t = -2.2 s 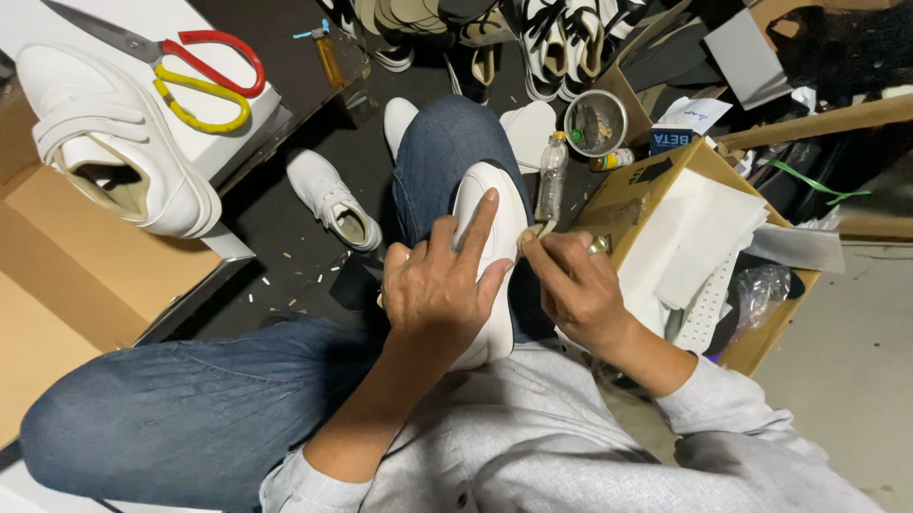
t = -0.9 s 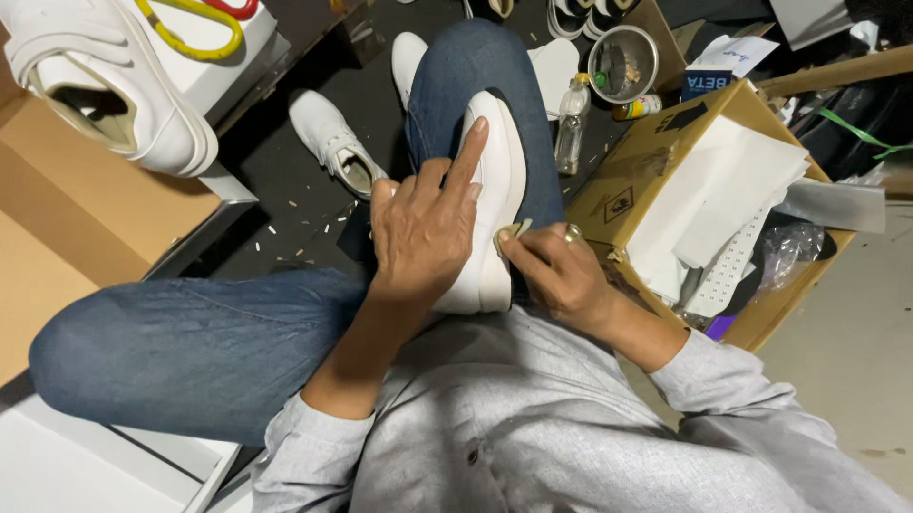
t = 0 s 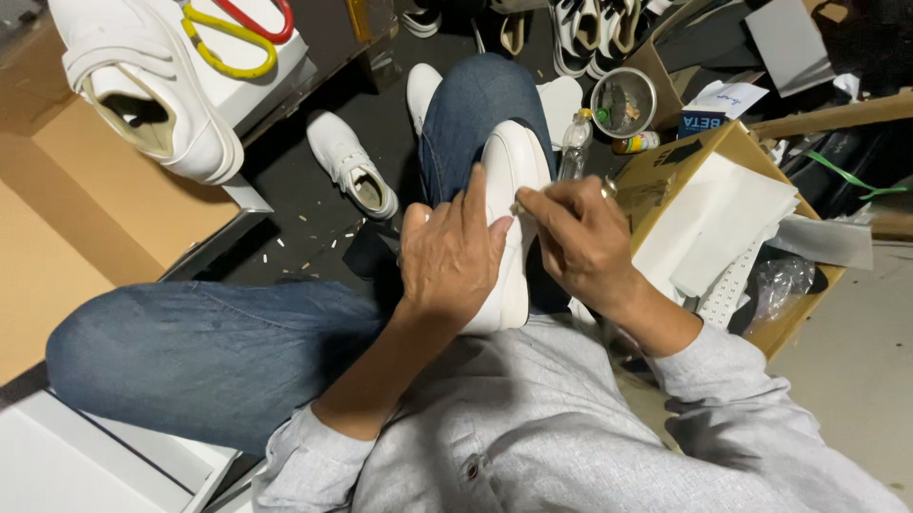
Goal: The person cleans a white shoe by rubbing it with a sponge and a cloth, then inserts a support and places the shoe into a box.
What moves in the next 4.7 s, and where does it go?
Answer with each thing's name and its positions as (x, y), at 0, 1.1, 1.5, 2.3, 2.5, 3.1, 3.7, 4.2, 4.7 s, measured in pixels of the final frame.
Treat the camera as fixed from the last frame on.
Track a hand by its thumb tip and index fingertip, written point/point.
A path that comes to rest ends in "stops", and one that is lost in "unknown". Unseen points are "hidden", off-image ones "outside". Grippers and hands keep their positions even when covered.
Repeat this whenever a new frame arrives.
white velcro-strap shoe: (508, 228) (547, 244) (491, 248) (486, 250) (487, 253) (483, 257) (476, 263) (465, 199) (475, 227)
small khaki cloth: (519, 208) (586, 203) (542, 146) (497, 199) (501, 201) (481, 232) (469, 243) (459, 252) (467, 122)
left hand: (510, 225)/(488, 169) (493, 269)/(477, 220) (436, 221)/(455, 194) (465, 233)/(467, 186) (463, 233)/(465, 184) (456, 236)/(463, 187) (449, 228)/(458, 180) (426, 177)/(427, 133) (437, 192)/(443, 139)
right hand: (540, 211)/(521, 200) (581, 234)/(582, 214) (542, 177)/(540, 160) (497, 229)/(495, 219) (504, 219)/(498, 211) (524, 271)/(489, 222) (483, 266)/(471, 255) (482, 272)/(464, 259) (484, 161)/(475, 159)

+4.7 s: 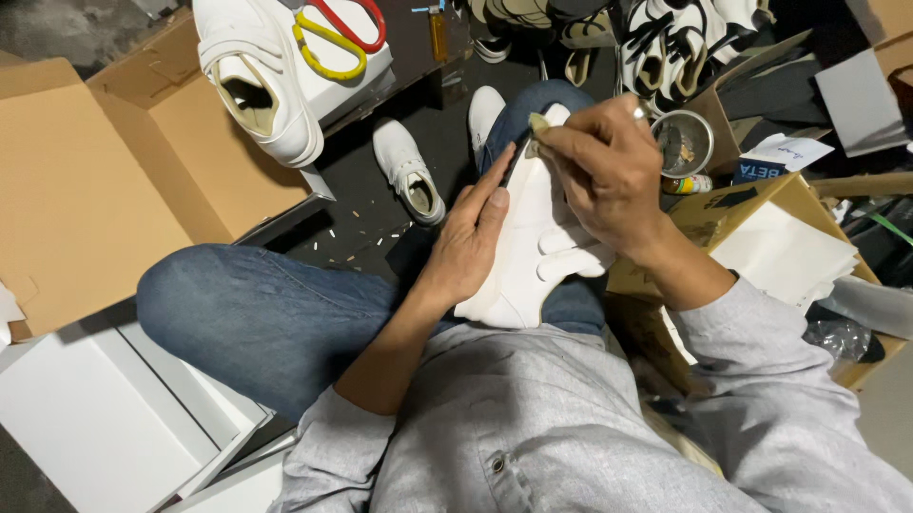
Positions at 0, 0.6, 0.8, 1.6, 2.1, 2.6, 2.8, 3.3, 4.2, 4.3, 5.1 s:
white velcro-strap shoe: (531, 228) (442, 171) (427, 173) (414, 186) (428, 197) (400, 186) (420, 211) (448, 249) (477, 270) (477, 276) (427, 249)
small khaki cloth: (536, 131) (502, 255) (484, 241) (505, 204) (528, 158) (449, 270) (535, 176) (470, 212) (531, 190) (508, 224) (474, 241)
left hand: (502, 190)/(512, 144) (377, 195)/(378, 177) (371, 200)/(368, 183) (369, 235)/(357, 207) (385, 256)/(367, 228) (353, 243)/(358, 213) (364, 202)/(412, 183) (428, 232)/(478, 245) (439, 234)/(463, 256) (433, 242)/(453, 272) (402, 237)/(442, 253)
right hand: (547, 169)/(539, 166) (516, 284)/(494, 278) (495, 269)/(475, 260) (519, 225)/(506, 222) (525, 205)/(514, 198) (482, 291)/(464, 288) (554, 195)/(549, 180) (482, 245)/(470, 236) (532, 218)/(522, 217) (523, 238)/(515, 238) (482, 260)/(474, 259)

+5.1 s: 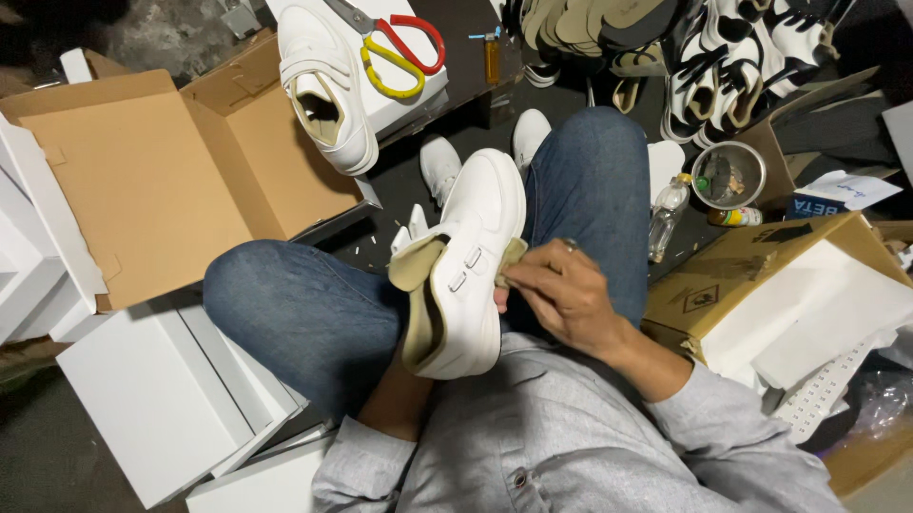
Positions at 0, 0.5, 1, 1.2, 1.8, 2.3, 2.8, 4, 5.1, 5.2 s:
white velcro-strap shoe: (465, 264) (462, 266) (462, 240) (460, 232) (460, 233) (452, 230) (466, 219) (429, 204) (442, 210) (441, 210)
small khaki cloth: (511, 258) (512, 206) (466, 265) (484, 250) (510, 233) (488, 263) (488, 276) (486, 278) (491, 277) (478, 291)
left hand: (443, 251)/(478, 268) (428, 239)/(461, 242) (420, 190)/(449, 192) (410, 207)/(440, 206) (414, 205)/(441, 215) (404, 214)/(433, 222) (431, 207)/(444, 215) (393, 217)/(390, 214) (396, 210)/(435, 193) (397, 211)/(434, 194)
right hand: (518, 277)/(510, 276) (517, 246)/(507, 240) (482, 277)/(467, 276) (493, 272)/(480, 265) (514, 266)/(509, 260) (505, 280)/(495, 284) (497, 297)/(486, 294) (497, 304)/(485, 302) (496, 298)/(490, 292) (488, 290)/(480, 290)

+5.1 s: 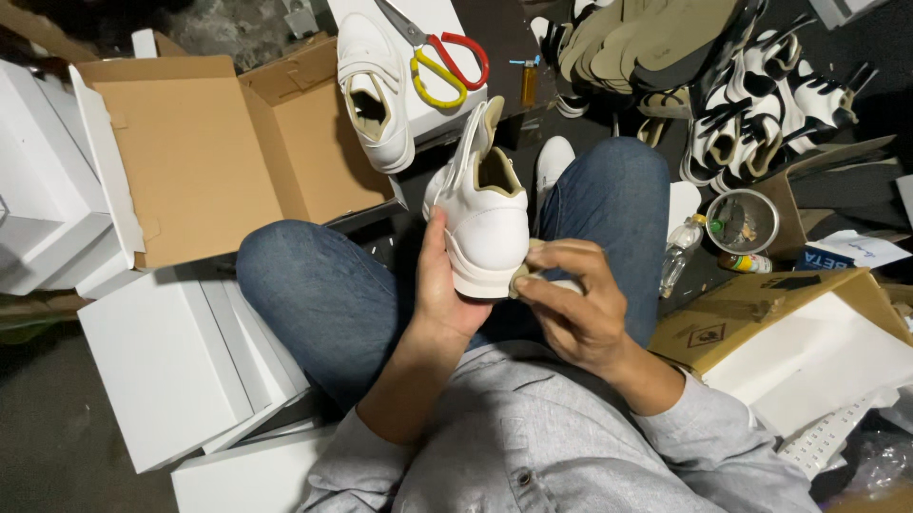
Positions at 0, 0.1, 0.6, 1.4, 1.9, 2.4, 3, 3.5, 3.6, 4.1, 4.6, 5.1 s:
white velcro-strap shoe: (479, 211) (478, 210) (460, 210) (439, 188) (463, 177) (456, 169) (454, 174) (490, 182) (491, 177) (429, 177) (402, 174) (444, 201)
small khaki cloth: (525, 274) (511, 285) (503, 277) (518, 271) (504, 271) (503, 276) (513, 269) (494, 255) (486, 227) (525, 260) (520, 248) (502, 262)
left hand: (438, 204)/(474, 195) (439, 205)/(471, 196) (432, 217)/(432, 201) (426, 228)/(400, 205) (451, 237)/(411, 201) (448, 229)/(402, 185) (440, 229)/(397, 193) (458, 240)/(425, 199) (466, 244)/(438, 200) (385, 226)/(378, 205) (378, 230)/(358, 201) (401, 206)/(443, 189)
right hand: (527, 294)/(522, 287) (520, 286)/(513, 285) (526, 280)/(512, 272) (518, 267)/(510, 263) (510, 265)/(503, 264) (515, 265)/(502, 269) (523, 259)/(513, 263) (505, 250)/(496, 253) (505, 237)/(491, 239) (553, 256)/(542, 253) (542, 243)/(532, 240) (515, 258)/(513, 251)

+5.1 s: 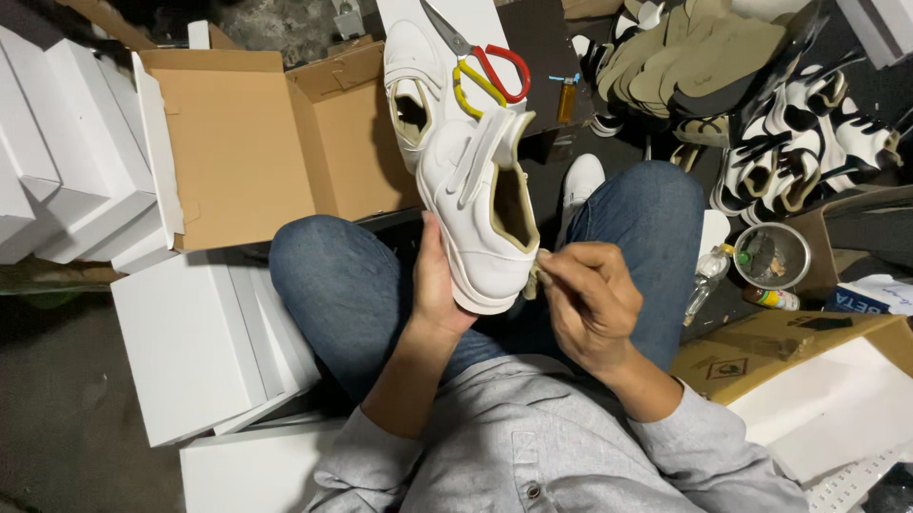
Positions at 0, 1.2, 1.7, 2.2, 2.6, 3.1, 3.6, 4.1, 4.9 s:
white velcro-strap shoe: (476, 211) (494, 265) (504, 263) (535, 304) (559, 295) (556, 251) (525, 226) (659, 218) (688, 210)
small khaki cloth: (534, 276) (577, 247) (588, 235) (626, 235) (593, 237) (604, 299) (613, 353) (624, 352) (624, 352)
clear plastic bottle: (708, 281) (708, 281) (708, 281) (708, 281) (708, 281) (708, 281) (708, 281) (708, 281) (720, 255)
left hand: (434, 212)/(477, 198) (476, 260)/(525, 316) (476, 253)/(540, 299) (491, 301)/(513, 296) (526, 302)/(535, 255) (507, 264)/(513, 231) (500, 243)/(529, 228) (602, 243)/(617, 219) (582, 287)/(579, 252)
right hand: (546, 274)/(545, 266) (601, 233)/(593, 229) (616, 221)/(611, 212) (644, 211)/(639, 206) (606, 223)/(604, 216) (531, 309)/(531, 307) (614, 345)/(620, 333) (670, 308)/(703, 252) (683, 238)/(699, 226)

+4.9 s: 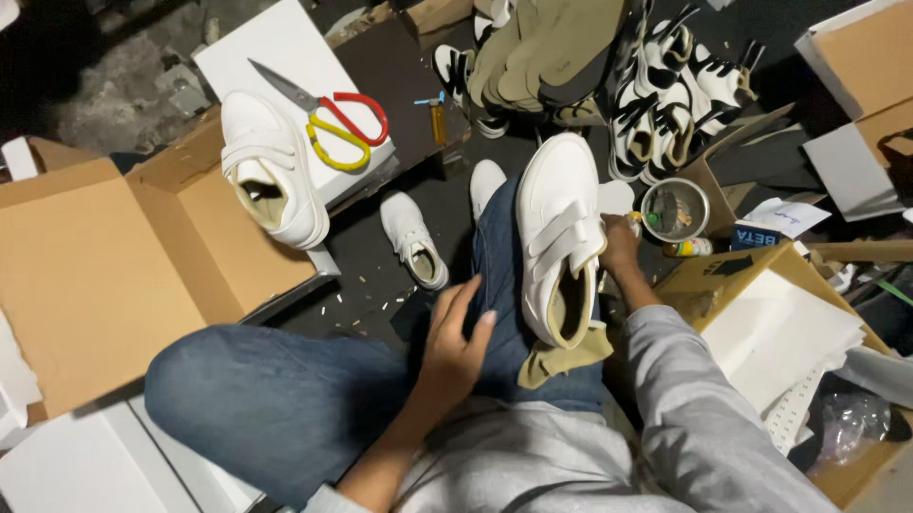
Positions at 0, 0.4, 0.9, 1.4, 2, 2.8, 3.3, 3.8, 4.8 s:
white cardboard shoe support: (615, 198) (615, 198) (615, 198) (615, 198) (606, 206) (608, 207) (685, 203) (574, 291) (582, 313)
clear plastic bottle: (628, 231) (632, 232) (639, 247) (646, 262) stops
left hand: (490, 323)/(480, 285) (447, 334)/(442, 316) (452, 339)/(443, 320) (449, 341)/(442, 318) (445, 339)/(440, 319) (439, 328)/(436, 308) (498, 304)/(499, 276) (510, 292)/(500, 271) (561, 354)/(573, 274)
right hand: (588, 225)/(600, 209) (589, 223)/(603, 206) (607, 221)/(624, 211) (583, 239)/(620, 204) (584, 227)/(598, 228) (633, 226)/(633, 219) (750, 213)/(747, 203) (653, 351)/(597, 267) (592, 323)/(572, 284)

